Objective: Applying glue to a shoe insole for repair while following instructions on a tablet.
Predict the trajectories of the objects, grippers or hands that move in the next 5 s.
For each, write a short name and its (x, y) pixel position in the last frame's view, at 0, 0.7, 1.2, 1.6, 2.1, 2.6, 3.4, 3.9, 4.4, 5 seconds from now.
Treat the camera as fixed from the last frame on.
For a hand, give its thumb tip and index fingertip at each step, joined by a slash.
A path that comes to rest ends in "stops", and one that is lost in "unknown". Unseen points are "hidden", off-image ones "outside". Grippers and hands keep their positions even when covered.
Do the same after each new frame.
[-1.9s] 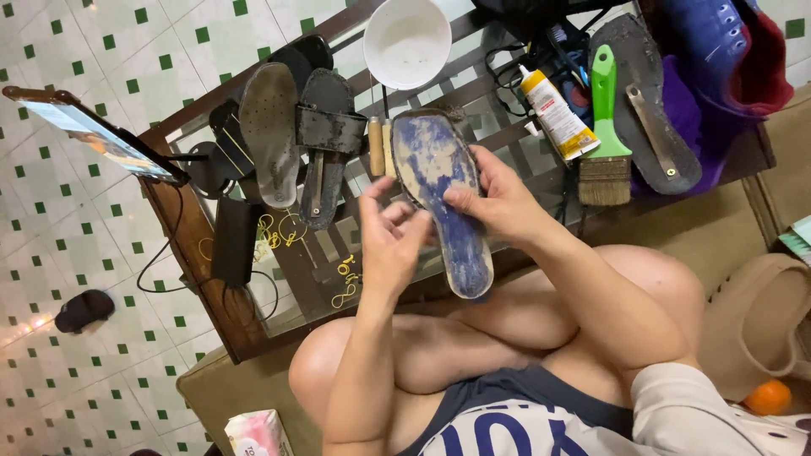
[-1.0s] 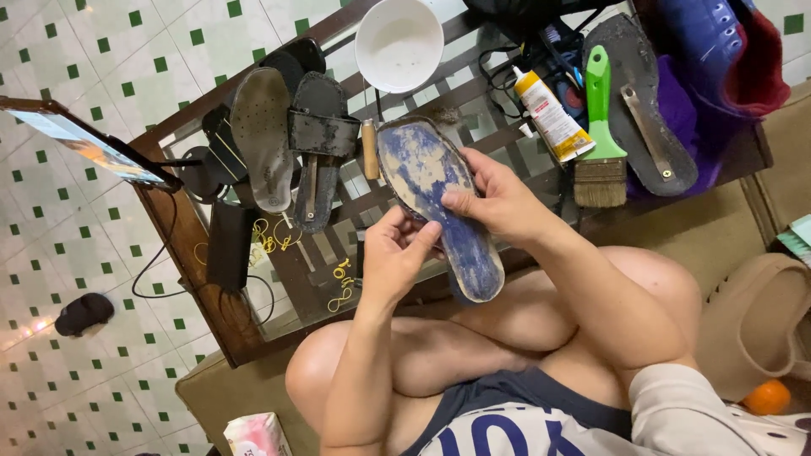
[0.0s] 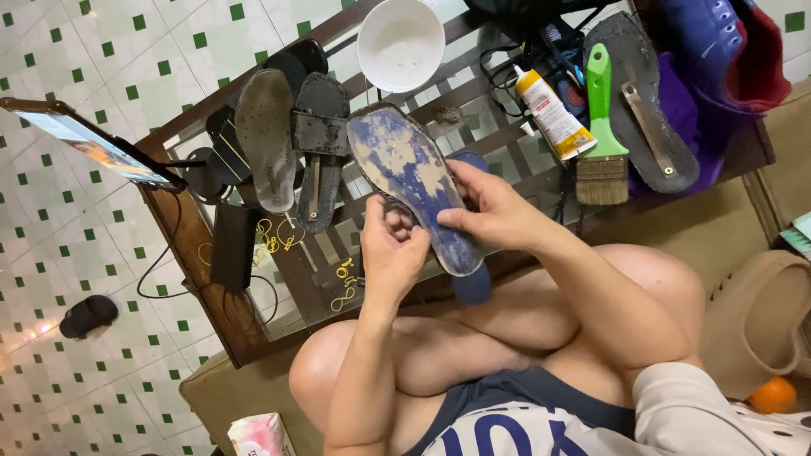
worn blue insole with tan patches: (417, 184) (415, 177) (417, 176) (414, 159) (411, 166) (409, 169) (431, 134) (406, 167) (413, 200) (431, 215)
left hand: (415, 230)/(402, 209) (425, 232)/(412, 209) (418, 233)/(403, 195) (417, 237)/(409, 195) (429, 236)/(424, 209) (428, 245)/(417, 210) (420, 233)/(421, 211) (420, 222)/(420, 235) (417, 199)/(417, 233) (430, 204)/(432, 237)
right hand: (435, 215)/(422, 164) (436, 202)/(425, 170) (438, 229)/(423, 168) (441, 213)/(429, 159) (437, 218)/(425, 159) (437, 218)/(424, 162) (447, 191)/(445, 137) (440, 202)/(422, 168) (432, 200)/(425, 209) (437, 187)/(443, 212)

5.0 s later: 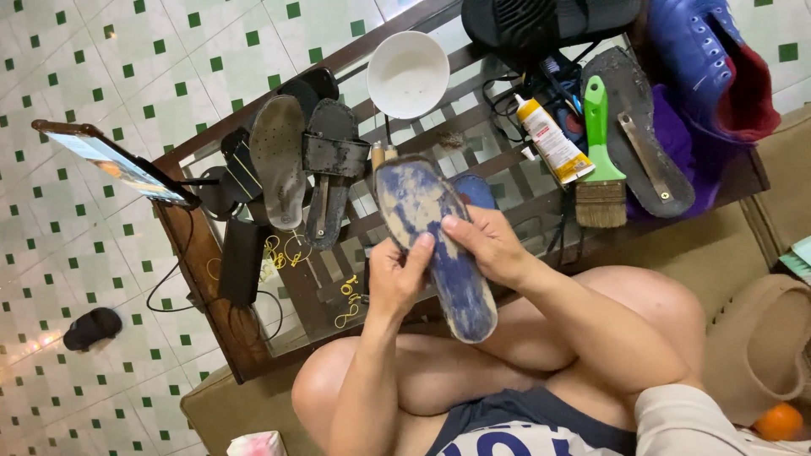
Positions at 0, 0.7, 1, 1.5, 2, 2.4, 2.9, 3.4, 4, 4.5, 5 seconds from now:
worn blue insole with tan patches: (436, 243) (443, 277) (442, 279) (445, 287) (440, 280) (436, 280) (424, 259) (413, 237) (363, 206) stops
left hand: (436, 233)/(437, 264) (442, 235)/(434, 263) (416, 225)/(417, 252) (422, 235)/(421, 255) (406, 230)/(409, 249) (410, 232)/(406, 254) (420, 226)/(416, 245) (416, 232)/(421, 251) (404, 220)/(407, 232) (434, 234)/(429, 246) (423, 231)/(425, 256)
right hand: (442, 216)/(447, 240) (436, 221)/(445, 248) (431, 227)/(449, 254) (433, 226)/(449, 251) (432, 231)/(455, 258) (436, 232)/(460, 261) (432, 227)/(452, 258) (435, 232)/(452, 261) (429, 257)/(446, 259) (432, 259)/(438, 251) (437, 238)/(451, 255)

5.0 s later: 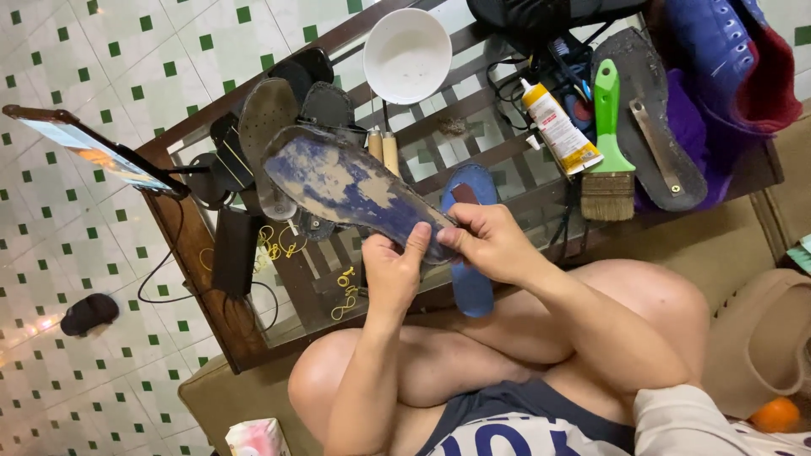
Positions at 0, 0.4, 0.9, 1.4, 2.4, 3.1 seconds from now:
worn blue insole with tan patches: (360, 193) (374, 197) (401, 196) (413, 195) (416, 195) (423, 199)
left hand: (424, 221)/(425, 248) (426, 214)/(428, 239) (433, 225)/(435, 238) (447, 233)/(444, 243) (453, 230)/(450, 244) (462, 237)/(459, 251)
right hand: (438, 230)/(452, 247) (443, 224)/(453, 247) (451, 230)/(457, 254) (463, 231)/(467, 244) (469, 211)/(470, 234) (478, 211)/(466, 223)

